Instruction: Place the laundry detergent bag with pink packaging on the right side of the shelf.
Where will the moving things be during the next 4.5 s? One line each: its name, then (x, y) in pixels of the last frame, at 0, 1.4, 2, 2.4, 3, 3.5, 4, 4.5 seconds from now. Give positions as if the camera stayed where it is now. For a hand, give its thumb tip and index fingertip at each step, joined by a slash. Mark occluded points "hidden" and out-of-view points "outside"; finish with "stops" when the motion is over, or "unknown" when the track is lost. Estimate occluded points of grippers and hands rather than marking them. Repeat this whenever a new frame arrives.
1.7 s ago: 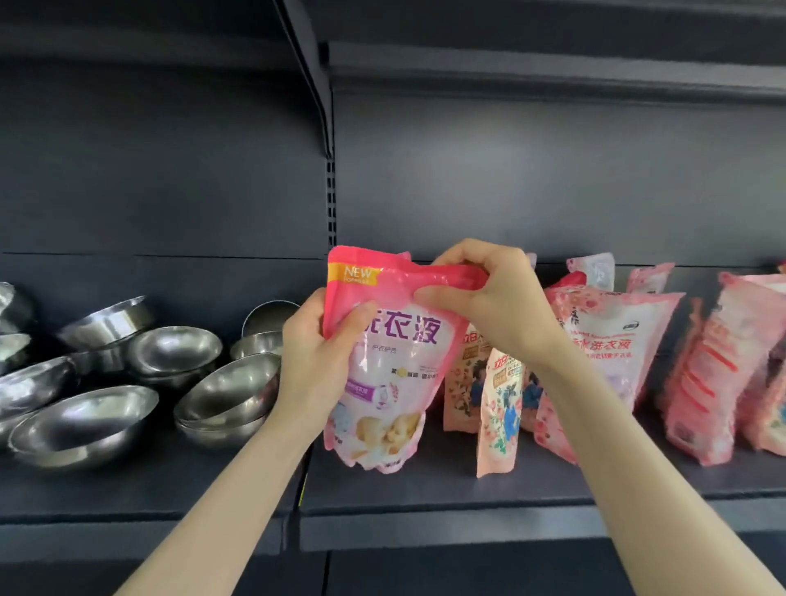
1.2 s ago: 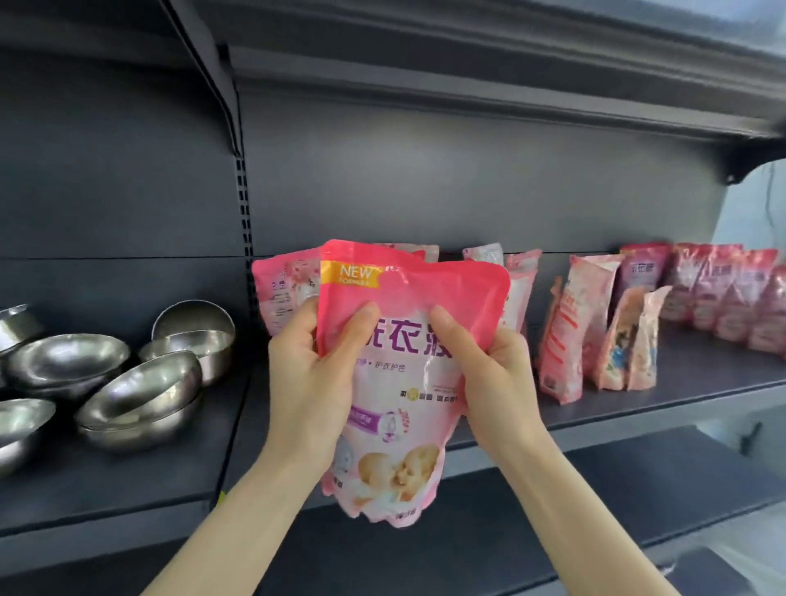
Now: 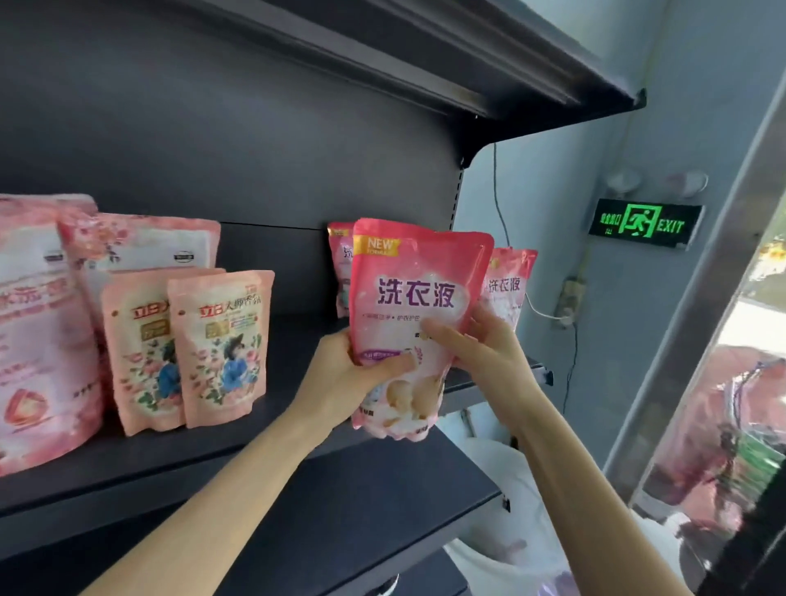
bright pink laundry detergent pouch: (411, 328) (367, 276) (369, 276) (370, 276) (379, 273) (379, 273) (379, 273) hidden
left hand: (412, 364)/(402, 335) (373, 309)/(355, 287) (372, 311)/(356, 290) (372, 309)/(356, 291) (373, 286)/(359, 265) (331, 303)/(308, 254) unknown
right hand: (427, 323)/(430, 301) (378, 279)/(382, 268) (380, 278)/(386, 267) (382, 279)/(387, 271) (401, 277)/(398, 257) (370, 272)/(357, 241) outside unknown

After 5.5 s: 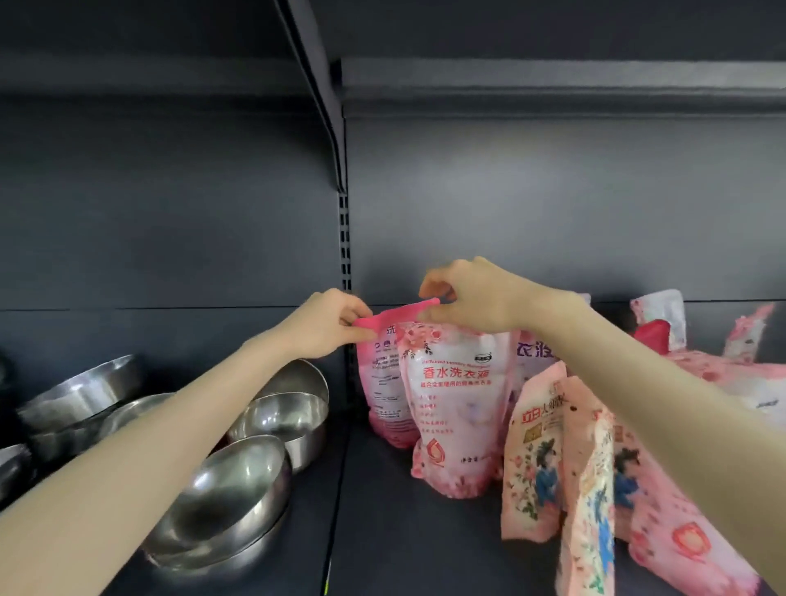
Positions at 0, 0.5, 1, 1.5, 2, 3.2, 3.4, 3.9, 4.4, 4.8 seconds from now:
bright pink laundry detergent pouch: (387, 372) (379, 364) (337, 293) (363, 291) hidden outside outside outside outside outside
left hand: (378, 338)/(376, 322) (365, 287)/(365, 293) (319, 251)/(306, 222) (348, 315)/(355, 267) unknown
right hand: (415, 311)/(420, 298) (384, 296)/(399, 273) (342, 230)/(357, 230) (388, 171)/(423, 135) unknown

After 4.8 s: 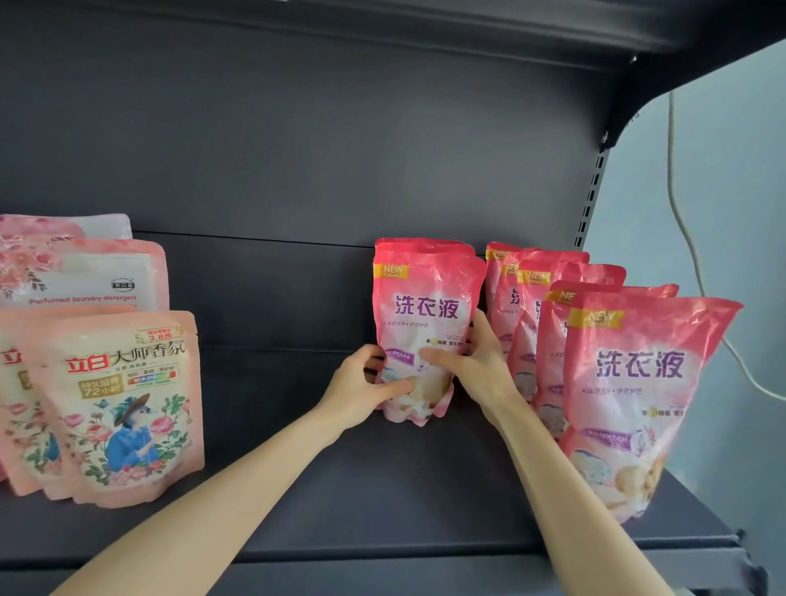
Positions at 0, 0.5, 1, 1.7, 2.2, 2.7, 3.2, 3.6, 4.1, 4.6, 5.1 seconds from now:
left hand: (414, 380)/(399, 355) (416, 398)/(401, 362) (416, 397)/(400, 363) (380, 398)/(366, 366) (109, 338)/(120, 279) outside outside outside outside outside outside
right hand: (422, 354)/(443, 313) (422, 349)/(445, 318) (426, 352)/(446, 322) (439, 378)/(450, 333) (185, 309)/(210, 258) outside outside outside outside outside outside

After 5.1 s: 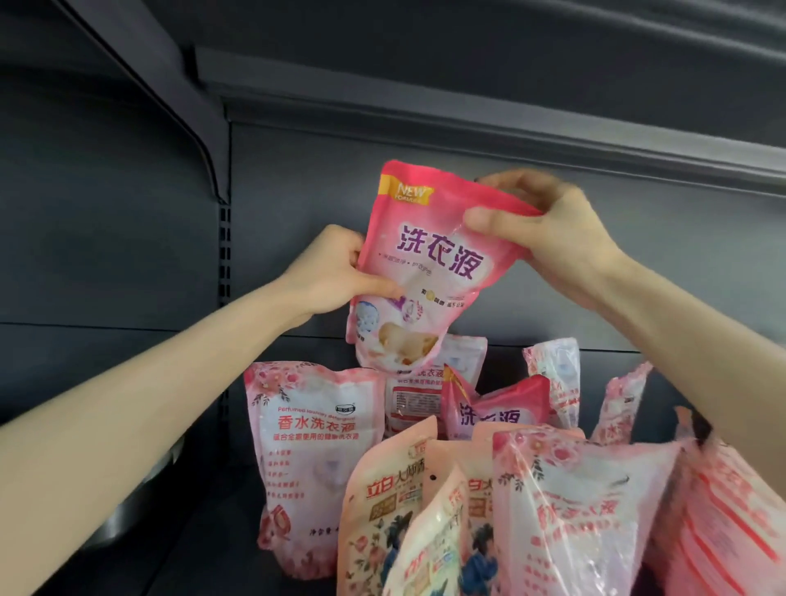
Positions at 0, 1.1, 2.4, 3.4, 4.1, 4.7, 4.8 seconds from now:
bright pink laundry detergent pouch: (427, 267) outside outside outside outside outside outside

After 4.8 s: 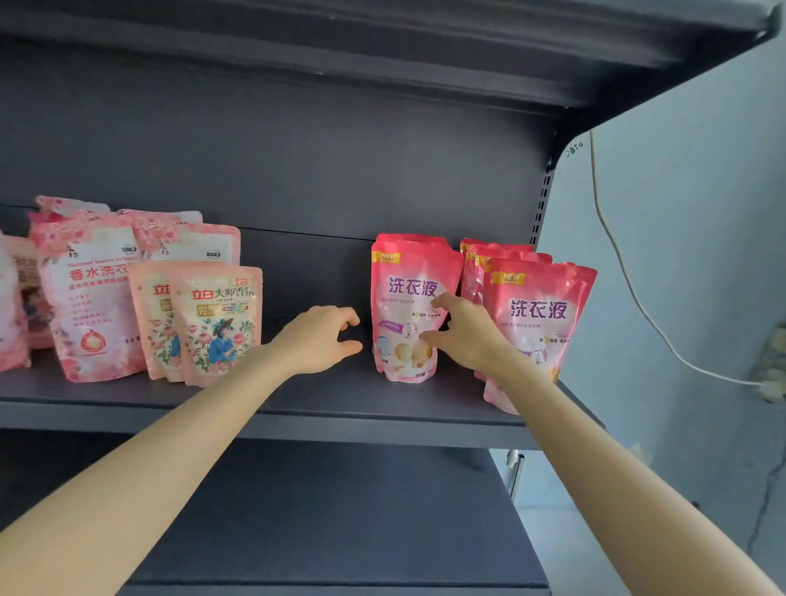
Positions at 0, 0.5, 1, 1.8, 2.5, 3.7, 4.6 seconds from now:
bright pink laundry detergent pouch: hidden (60, 227) (60, 227) (60, 227) (48, 241) (19, 162) outside
left hand: (362, 341)/(359, 314) (197, 395)/(199, 342) outside outside (29, 219)/(41, 219) outside outside
right hand: (421, 334)/(432, 298) (282, 374)/(287, 338) outside/(10, 270) outside/(20, 171) (34, 217)/(54, 219) (4, 134)/(42, 118) outside

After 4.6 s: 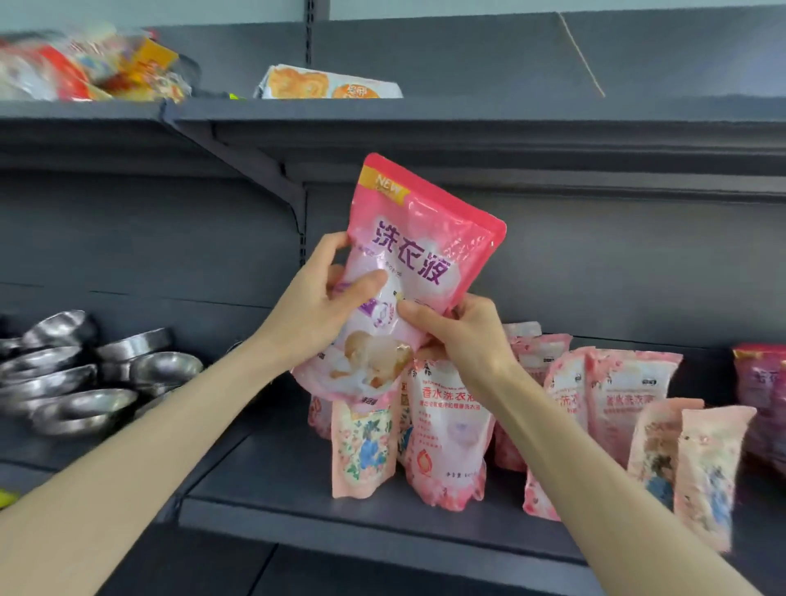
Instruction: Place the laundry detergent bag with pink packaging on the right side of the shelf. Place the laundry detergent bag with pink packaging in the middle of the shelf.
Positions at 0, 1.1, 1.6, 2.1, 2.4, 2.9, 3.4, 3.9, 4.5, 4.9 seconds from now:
bright pink laundry detergent pouch: (398, 283) outside outside outside outside outside outside outside stops
small peach floral detergent pouch: (657, 457) (657, 457) (657, 457) (657, 457) (657, 457) (657, 457) (657, 457) (657, 457) (656, 469) (627, 465)
left hand: (388, 271)/(378, 239) outside outside outside outside outside outside outside (698, 460)/(649, 400) (666, 474)/(651, 455)
right hand: (401, 306)/(404, 303) outside outside outside outside outside outside outside (752, 468)/(759, 404) (710, 472)/(718, 450)

